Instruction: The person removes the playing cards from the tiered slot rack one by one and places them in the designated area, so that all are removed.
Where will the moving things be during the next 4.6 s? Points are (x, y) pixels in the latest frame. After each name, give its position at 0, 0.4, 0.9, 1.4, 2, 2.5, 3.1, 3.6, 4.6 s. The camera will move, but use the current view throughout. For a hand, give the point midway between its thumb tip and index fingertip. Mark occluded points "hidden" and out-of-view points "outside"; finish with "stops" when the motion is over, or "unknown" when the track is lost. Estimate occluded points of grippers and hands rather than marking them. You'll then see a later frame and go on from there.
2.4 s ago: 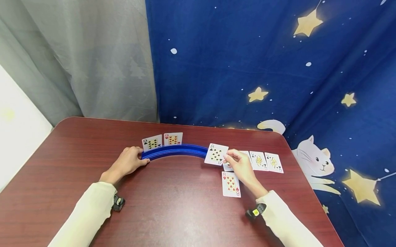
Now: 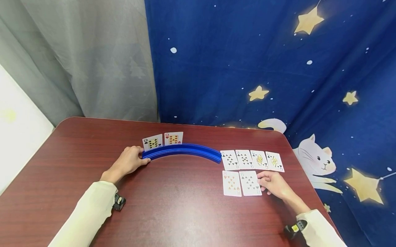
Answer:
ten of hearts playing card: (173, 139) (173, 139) (173, 139) (173, 139) (173, 139) (173, 139) (173, 139) (174, 139) (182, 137)
right hand: (254, 181) (256, 180) (256, 178) (249, 165) (221, 148) (200, 140) (183, 140) (177, 138) (186, 137)

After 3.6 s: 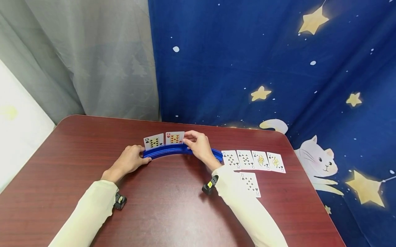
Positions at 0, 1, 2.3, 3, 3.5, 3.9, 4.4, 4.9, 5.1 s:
ten of hearts playing card: (175, 139) (183, 137) (228, 152) (244, 162) (253, 169) (262, 175) (269, 183) stops
right hand: (179, 138) (187, 136) (232, 151) (249, 159) (258, 167) (265, 173) (272, 180) (273, 183) (273, 183)

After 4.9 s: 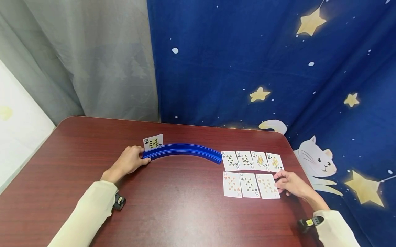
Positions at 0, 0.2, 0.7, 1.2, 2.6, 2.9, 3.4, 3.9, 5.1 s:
ten of spades playing card: (153, 143) (153, 143) (153, 143) (153, 143) (153, 143) (153, 143) (153, 143) (154, 143) (173, 144)
right hand: (272, 184) (272, 183) (274, 182) (267, 172) (203, 141) (189, 141) (168, 142) (159, 143) (177, 142)

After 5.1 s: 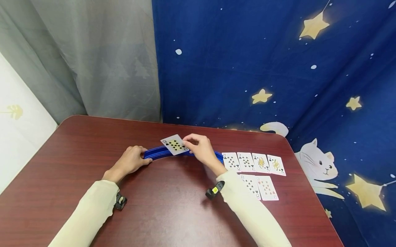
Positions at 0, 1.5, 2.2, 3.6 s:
ten of spades playing card: (175, 145) (251, 161) (275, 179) (285, 189)
right hand: (179, 142) (257, 161) (279, 181) (291, 190)

